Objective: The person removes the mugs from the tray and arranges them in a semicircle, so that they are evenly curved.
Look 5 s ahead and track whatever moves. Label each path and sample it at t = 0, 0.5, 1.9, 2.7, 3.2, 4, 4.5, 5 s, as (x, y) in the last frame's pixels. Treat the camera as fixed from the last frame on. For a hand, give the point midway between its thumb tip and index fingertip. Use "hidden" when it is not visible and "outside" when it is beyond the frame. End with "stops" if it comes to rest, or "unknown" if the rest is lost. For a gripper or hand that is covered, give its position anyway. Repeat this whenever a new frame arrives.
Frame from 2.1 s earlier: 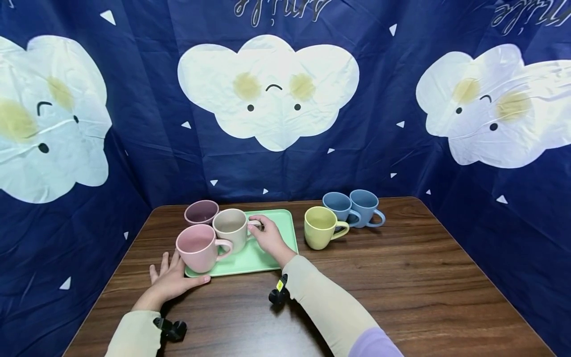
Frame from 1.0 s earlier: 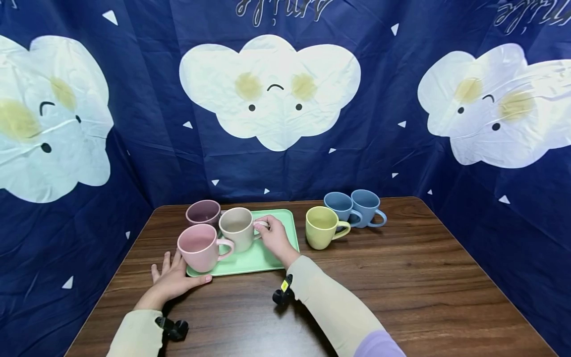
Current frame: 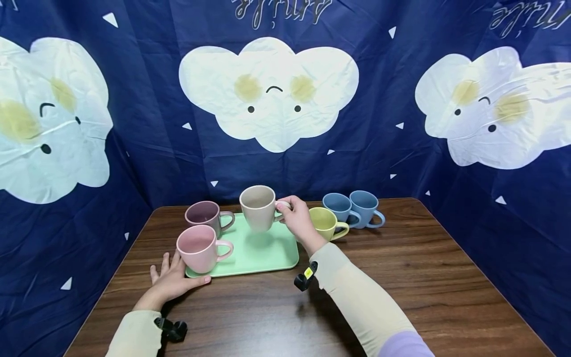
beige mug: (259, 208) (274, 199) (335, 185) (367, 182) (385, 182) (400, 190) (400, 196) (397, 203)
right hand: (269, 204) (285, 195) (348, 184) (381, 184) (400, 184) (416, 194) (413, 201) (411, 208)

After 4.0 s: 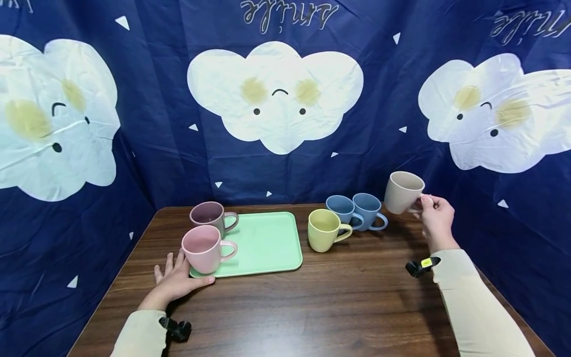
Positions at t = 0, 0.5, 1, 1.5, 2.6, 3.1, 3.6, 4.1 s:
beige mug: (403, 192) (403, 199) (400, 205) (398, 212) (394, 217) stops
right hand: (419, 197) (416, 203) (414, 211) (409, 218) (406, 223) (405, 224) (410, 220) (403, 191)

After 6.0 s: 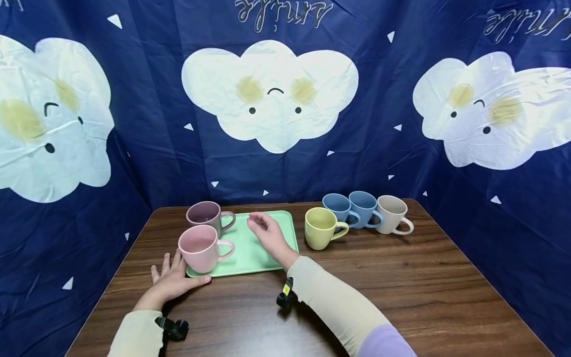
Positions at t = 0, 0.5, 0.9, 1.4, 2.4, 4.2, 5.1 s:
pink mug: (199, 249) (199, 249) (199, 248) (201, 248) (217, 244) (300, 194) (342, 186)
right hand: (240, 219) (216, 242) (209, 246) (210, 245) (226, 236) (309, 191) (354, 184)

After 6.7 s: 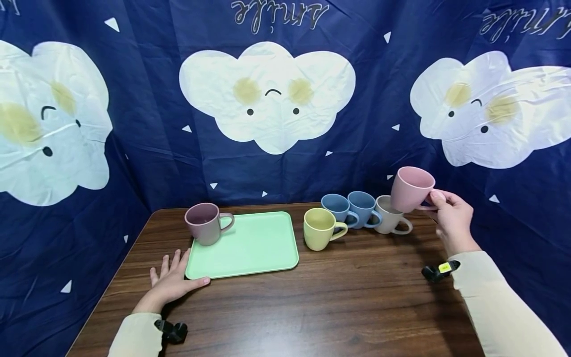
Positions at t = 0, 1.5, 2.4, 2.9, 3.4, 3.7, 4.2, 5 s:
pink mug: (411, 189) (428, 208) (422, 219) (420, 223) stops
right hand: (426, 190) (440, 210) (431, 223) (429, 227) (428, 228) (428, 229) (439, 205) (350, 165)

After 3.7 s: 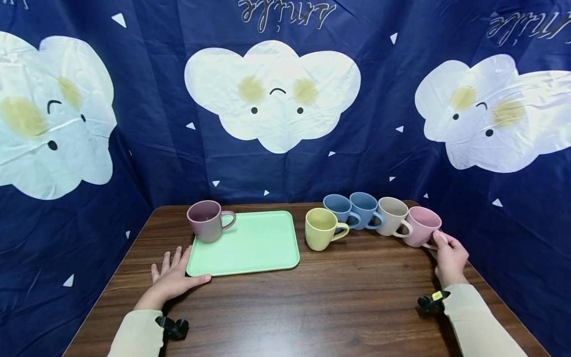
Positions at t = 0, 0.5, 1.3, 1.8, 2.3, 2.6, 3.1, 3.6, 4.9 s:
dark purple mug: (206, 221) (206, 221) (206, 221) (206, 221) (206, 221) (206, 221) (206, 221) (206, 221) (221, 222)
right hand: (430, 231) (442, 208) (353, 166) (287, 174) (245, 191) (233, 201) (220, 211) (216, 213) (229, 216)

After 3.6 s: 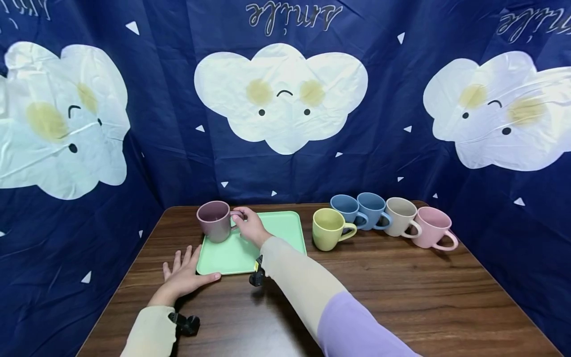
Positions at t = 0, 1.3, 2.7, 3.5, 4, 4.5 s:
dark purple mug: (215, 221) (230, 222) (271, 230) (305, 242) (322, 250) hidden
right hand: (225, 213) (238, 216) (283, 224) (318, 236) (335, 245) unknown

